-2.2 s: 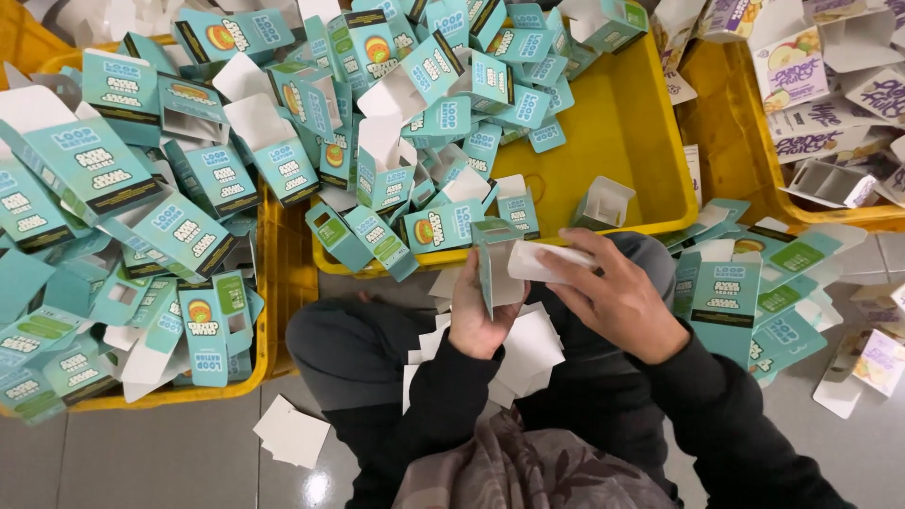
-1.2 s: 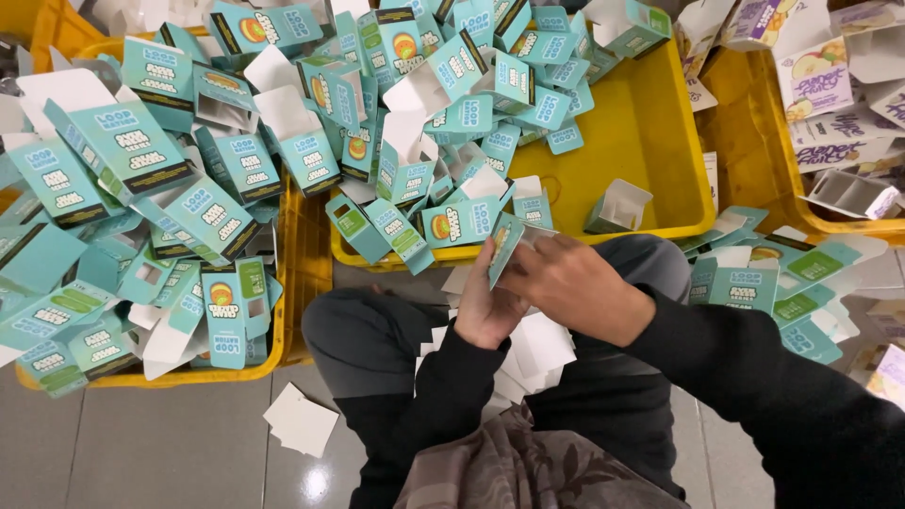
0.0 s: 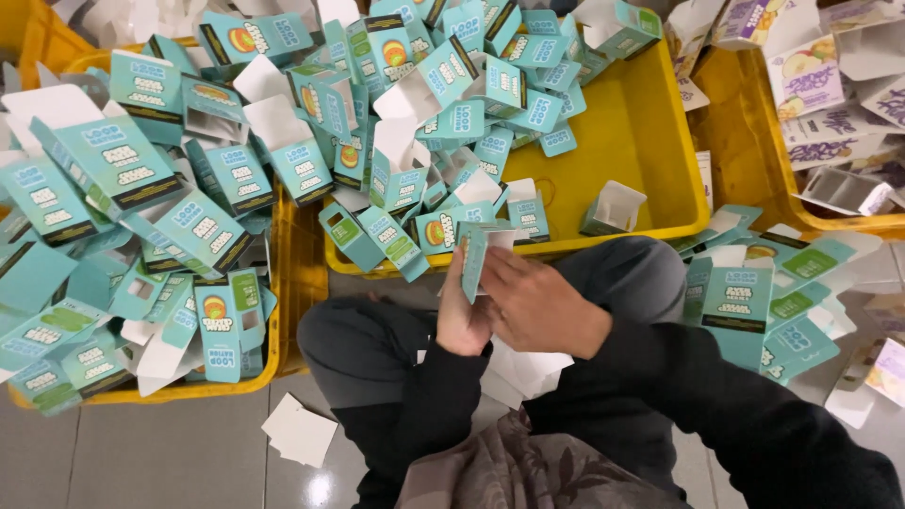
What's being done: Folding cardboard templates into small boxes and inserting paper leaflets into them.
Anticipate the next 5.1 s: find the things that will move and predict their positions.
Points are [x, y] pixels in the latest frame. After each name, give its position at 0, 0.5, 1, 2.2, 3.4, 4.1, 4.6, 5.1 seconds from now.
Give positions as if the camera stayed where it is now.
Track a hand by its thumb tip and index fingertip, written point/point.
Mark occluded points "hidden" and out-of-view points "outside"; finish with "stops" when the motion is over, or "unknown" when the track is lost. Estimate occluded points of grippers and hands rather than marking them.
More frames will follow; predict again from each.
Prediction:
teal cardboard box: [484, 257] [609, 131] [610, 125] [596, 125] stops
teal cardboard box: hidden hidden hidden [569, 311] [571, 276] [552, 321] [555, 334] [555, 310]
left hand: [452, 248]/[473, 255] [412, 273]/[443, 254] [412, 280]/[441, 263] [514, 320]/[560, 297] [603, 357]/[535, 237] [542, 326]/[536, 269] [552, 312]/[540, 274] [596, 347]/[511, 254]
right hand: [489, 303]/[475, 268] [606, 151]/[620, 137] [620, 180]/[633, 150] [612, 302]/[625, 251] [525, 312]/[589, 234] [565, 304]/[572, 236] [585, 293]/[573, 282] [583, 287]/[595, 247]

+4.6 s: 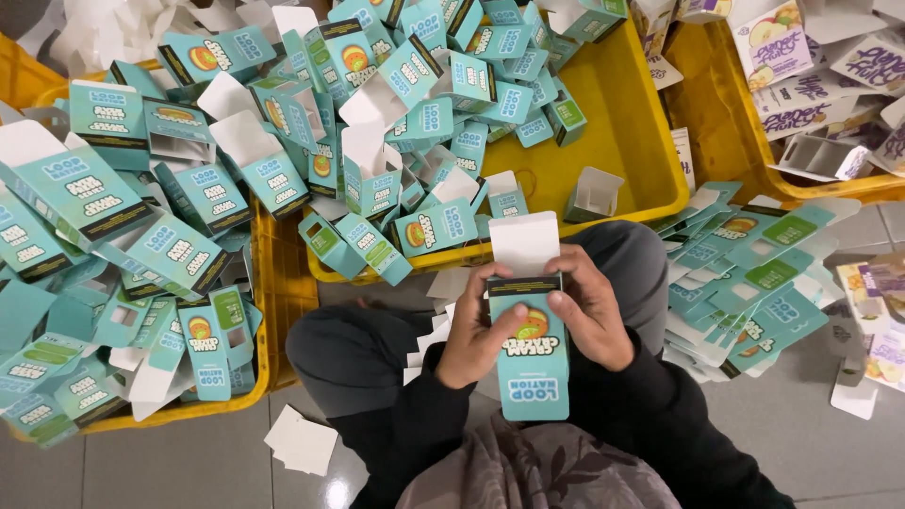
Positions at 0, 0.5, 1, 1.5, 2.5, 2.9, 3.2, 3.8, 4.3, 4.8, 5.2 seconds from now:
teal cardboard box: [529, 332] [526, 309] [543, 314] [534, 314] [448, 205] [444, 224] [450, 228] [457, 222] [464, 224] [463, 220] [473, 216]
white paper leaflet: hidden hidden hidden hidden [509, 349] [537, 291] [545, 180] [532, 205] [523, 202] [522, 203] [523, 212]
left hand: [523, 311]/[511, 273] [566, 344]/[479, 256] [567, 351]/[496, 267] [561, 346]/[480, 266] [422, 195]/[466, 187] [408, 222]/[459, 197] [412, 226]/[469, 201] [418, 219]/[471, 194] [430, 218]/[476, 197] [427, 204]/[481, 199] [441, 192]/[484, 198]
right hand: [557, 290]/[545, 279] [555, 283]/[563, 243] [563, 277]/[551, 264] [550, 294]/[540, 270] [552, 376]/[515, 312] [560, 331]/[528, 259] [564, 169]/[547, 175] [543, 191]/[546, 185] [541, 190]/[525, 185] [528, 211]/[517, 180] [521, 221]/[516, 187]

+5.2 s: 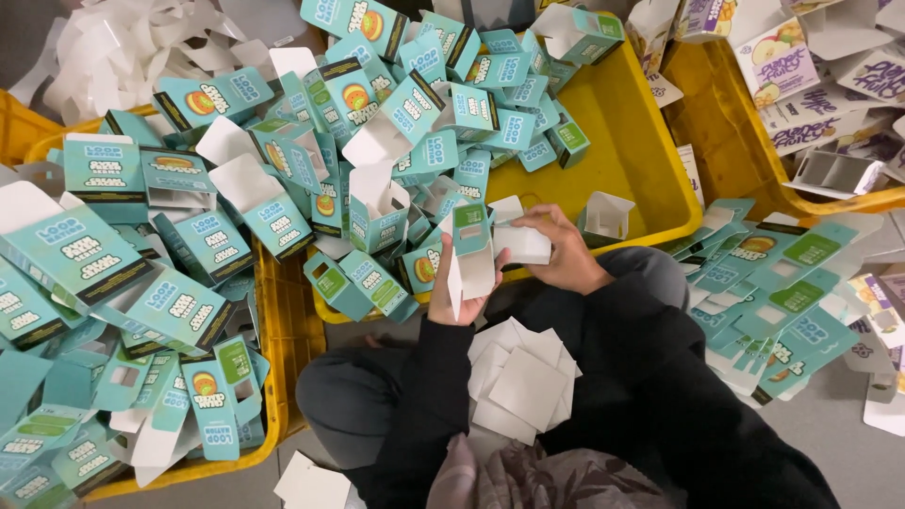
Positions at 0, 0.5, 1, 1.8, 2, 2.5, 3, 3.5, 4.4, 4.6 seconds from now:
teal cardboard box: [471, 250] [467, 250] [490, 255] [489, 253] [491, 248] [476, 253] [632, 140] [622, 142] [608, 146] [608, 146]
white paper leaflet: [522, 245] [543, 210] [506, 274] [495, 263] hidden hidden hidden hidden hidden hidden
left hand: [437, 228]/[481, 231] [437, 225]/[482, 234] [456, 239]/[496, 240] [453, 236]/[490, 249] [454, 233]/[491, 250] [441, 243]/[482, 262] [412, 280]/[443, 263] [387, 291]/[429, 265] stops
right hand: [520, 254]/[513, 221] [542, 225]/[541, 205] [509, 295]/[498, 290] [491, 281]/[494, 280] [488, 271]/[495, 278] [490, 301]/[468, 270] [630, 144]/[666, 128] [593, 192]/[598, 159] [523, 203]/[522, 206] [522, 204]/[523, 209]

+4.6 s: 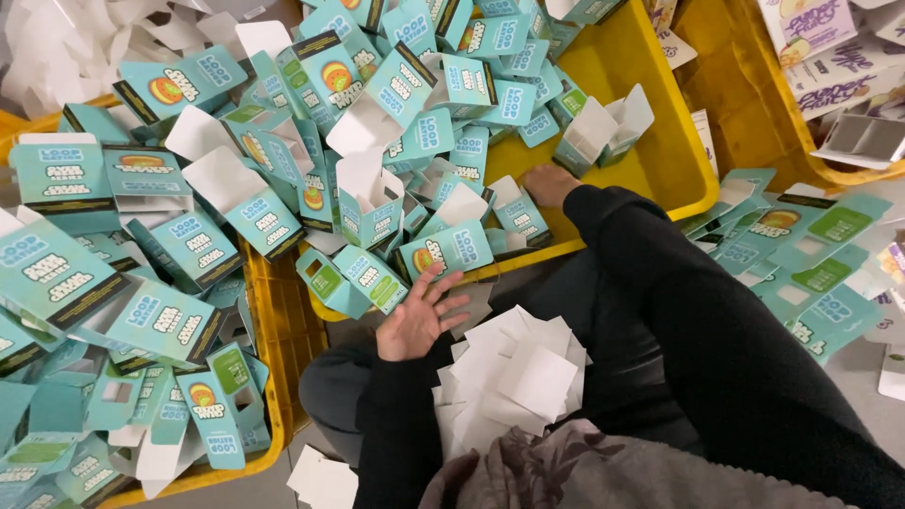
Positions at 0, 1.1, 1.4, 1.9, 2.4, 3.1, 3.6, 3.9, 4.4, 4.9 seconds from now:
teal cardboard box: hidden [526, 211] [525, 131] [514, 173] stops
thin rubber band: hidden hidden hidden [559, 223] [559, 223] [557, 216] [557, 220] [561, 204] [496, 310] [279, 366]
left hand: [396, 307]/[439, 262] [488, 277]/[489, 268] [474, 290]/[485, 274] [490, 278]/[482, 263] [491, 280]/[485, 264] [483, 274]/[479, 257] [479, 276]/[475, 261] [476, 266]/[461, 240] [490, 325]/[449, 264] [269, 381]/[269, 365]
right hand: [531, 188]/[532, 192] [548, 179]/[546, 173] [564, 110]/[562, 98] [602, 185]/[607, 182] [568, 219]/[570, 217] [553, 214]/[562, 212] [561, 216]/[568, 208] [567, 204]/[578, 198] [511, 300]/[497, 285] [542, 299]/[533, 282]

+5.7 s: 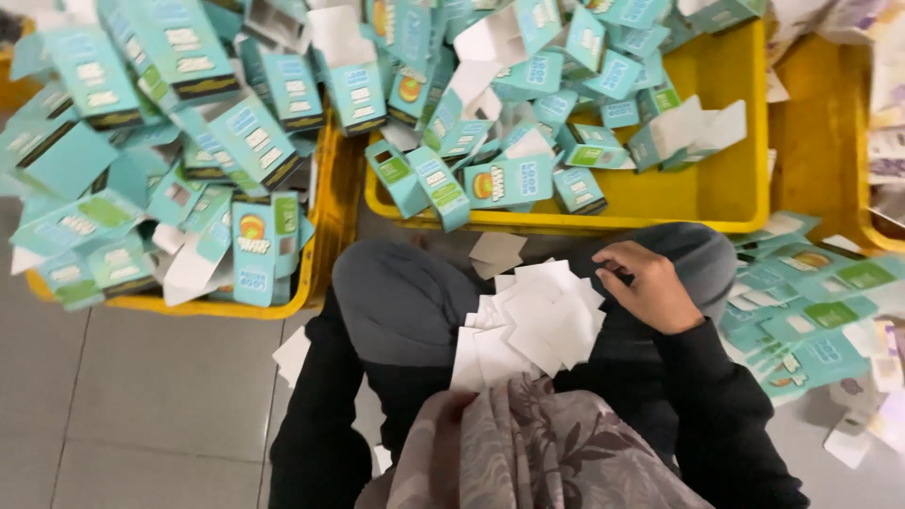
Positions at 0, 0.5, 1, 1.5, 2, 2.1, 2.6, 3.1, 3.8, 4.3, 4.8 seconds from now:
teal cardboard box: [827, 269] [827, 269] [868, 273] [629, 289] [576, 259] [577, 265] [566, 283] [572, 260] [570, 267] [565, 269] [564, 271]
left hand: [327, 259]/[339, 255] [359, 300]/[336, 286] [387, 293]/[373, 266] [600, 348]/[637, 277] [575, 254]/[573, 218] [584, 262]/[571, 218] [572, 243]/[568, 231] [613, 302]/[557, 195] [583, 304]/[544, 226] [578, 309]/[530, 224] [575, 309]/[532, 215]
right hand: [605, 277]/[600, 259] outside [882, 282]/[885, 310] [686, 282]/[669, 291] [632, 241]/[629, 192] [611, 258]/[611, 196] [581, 256]/[582, 244] [581, 251]/[625, 179] [594, 249]/[595, 233] [599, 245]/[583, 226] [575, 270]/[568, 235]

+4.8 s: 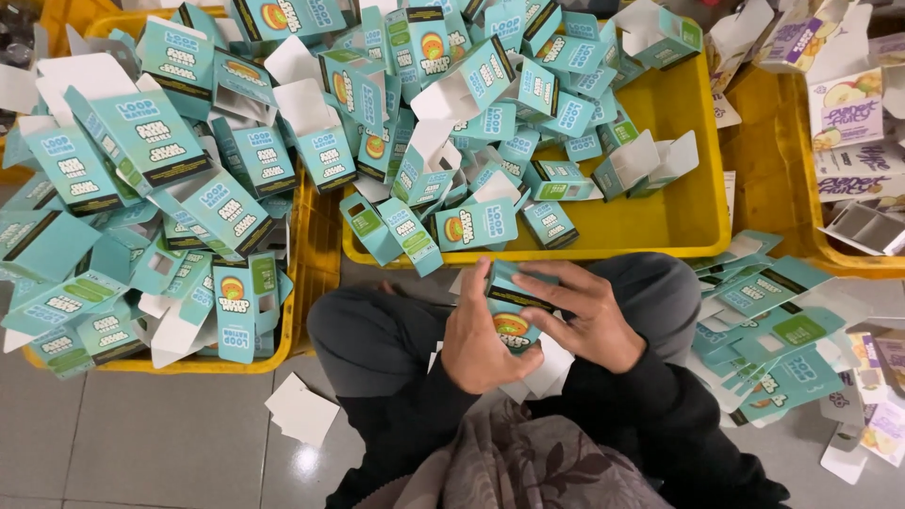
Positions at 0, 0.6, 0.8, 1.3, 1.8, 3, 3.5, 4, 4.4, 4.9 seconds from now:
teal cardboard box: [518, 308] [463, 255] [472, 252] [482, 253] [492, 254] [507, 263] [499, 259] [491, 270] [515, 296] [672, 189]
white paper leaflet: hidden [529, 346] [517, 332] [577, 282] [530, 280] hidden hidden hidden [517, 326] hidden
left hand: [533, 345]/[484, 256] [442, 232]/[438, 226] [448, 233]/[478, 239] [457, 231]/[489, 242] [463, 232]/[493, 242] [485, 232]/[507, 241] [470, 228]/[502, 249] [463, 240]/[488, 243] [485, 263]/[518, 280] [460, 282]/[479, 262]
right hand: [527, 308]/[516, 275] [552, 366]/[524, 320] [564, 373]/[517, 327] [576, 298]/[563, 292] [529, 289]/[524, 258] [507, 289]/[496, 284] [517, 283]/[492, 279] [518, 288]/[497, 294] [516, 337]/[537, 257] [656, 212]/[699, 178]

